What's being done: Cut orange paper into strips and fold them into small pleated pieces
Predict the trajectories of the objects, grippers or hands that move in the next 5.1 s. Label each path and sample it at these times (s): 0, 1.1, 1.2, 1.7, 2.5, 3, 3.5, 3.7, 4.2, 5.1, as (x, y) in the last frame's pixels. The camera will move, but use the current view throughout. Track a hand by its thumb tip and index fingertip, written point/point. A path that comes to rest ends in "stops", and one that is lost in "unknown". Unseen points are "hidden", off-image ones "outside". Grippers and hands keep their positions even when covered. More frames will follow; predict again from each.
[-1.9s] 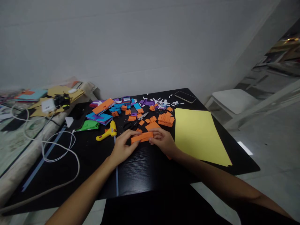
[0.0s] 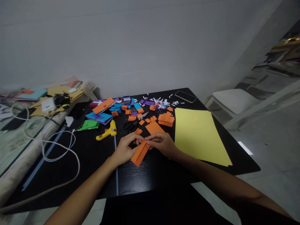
folded orange paper strip: (140, 153) (140, 153) (140, 154) (144, 154) (147, 149) (148, 150) (149, 152) (149, 153) (147, 151) (147, 153)

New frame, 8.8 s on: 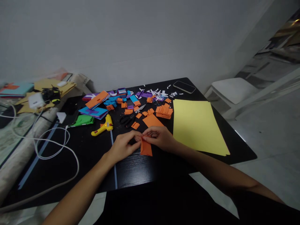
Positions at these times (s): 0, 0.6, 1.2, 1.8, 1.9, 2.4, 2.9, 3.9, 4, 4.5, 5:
folded orange paper strip: (146, 148) (147, 148) (147, 148) (145, 146) (146, 147) (145, 146) (143, 140) (140, 141) stops
left hand: (141, 141)/(143, 137) (142, 141)/(145, 139) (142, 141)/(145, 140) (141, 141)/(145, 138) (142, 142)/(145, 139) (141, 141)/(145, 136) (143, 134)/(143, 133) (145, 137)/(141, 133) (145, 137)/(140, 134) (145, 137)/(141, 135) (143, 134)/(140, 134)

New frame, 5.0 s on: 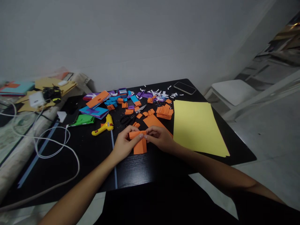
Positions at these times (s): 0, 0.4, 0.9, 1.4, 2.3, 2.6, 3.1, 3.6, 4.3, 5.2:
folded orange paper strip: (139, 141) (143, 144) (145, 143) (145, 140) (145, 140) (145, 140) (143, 145) (142, 145) (142, 145) (143, 142)

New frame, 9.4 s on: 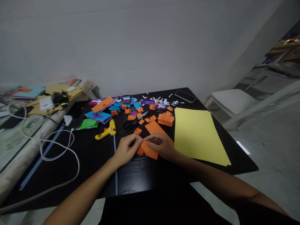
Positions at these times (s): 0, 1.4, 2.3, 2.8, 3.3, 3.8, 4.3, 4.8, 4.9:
folded orange paper strip: (148, 149) hidden (148, 149) (147, 144) (148, 148) (146, 141) (143, 138) (145, 139) (145, 138)
left hand: (142, 139)/(142, 144) (138, 136)/(139, 141) (140, 144)/(142, 147) (139, 136)/(141, 134) (144, 139)/(144, 137) (139, 137)/(139, 133) (139, 136)/(137, 131) stops

